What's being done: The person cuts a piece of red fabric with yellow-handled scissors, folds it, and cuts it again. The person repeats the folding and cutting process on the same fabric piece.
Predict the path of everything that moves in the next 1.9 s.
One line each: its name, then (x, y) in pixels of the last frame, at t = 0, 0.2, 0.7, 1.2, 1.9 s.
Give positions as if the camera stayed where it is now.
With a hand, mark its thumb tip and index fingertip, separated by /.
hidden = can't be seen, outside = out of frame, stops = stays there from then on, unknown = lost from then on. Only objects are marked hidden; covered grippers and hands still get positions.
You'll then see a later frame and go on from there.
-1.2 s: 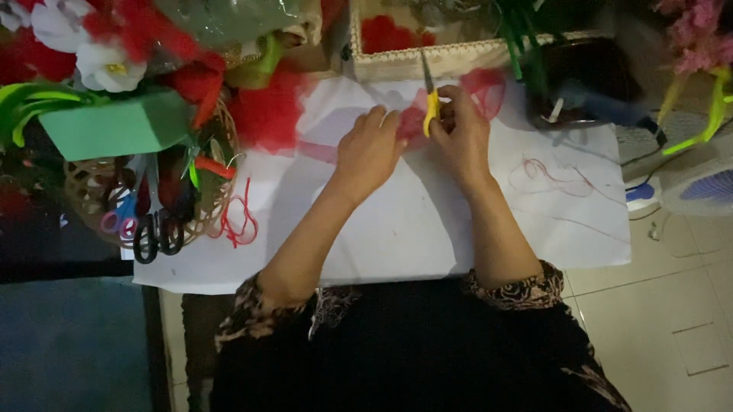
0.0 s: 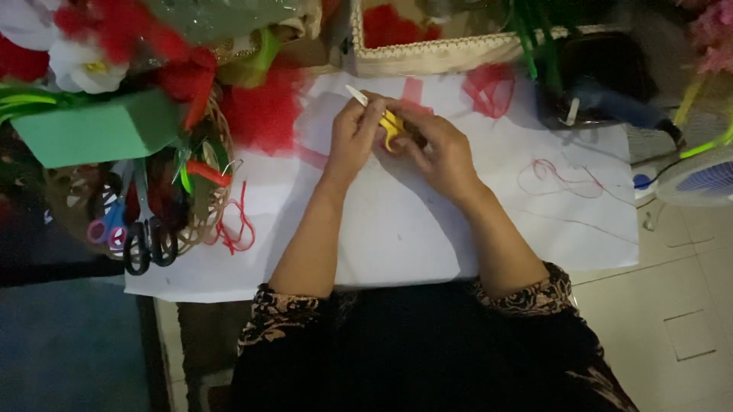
yellow-handled scissors: (381, 114) (376, 114) (337, 118) (338, 122) (325, 110)
sheer red fabric piece: (413, 110) (413, 110) (404, 125) (437, 110) (437, 110)
left hand: (379, 101)/(394, 104) (366, 96)/(383, 108) (338, 96)/(326, 112) (336, 93)/(328, 77) (330, 129)/(326, 92)
right hand: (402, 142)/(404, 112) (408, 136)/(406, 115) (424, 139)/(417, 120) (467, 105)/(468, 82) (466, 110)/(467, 94)

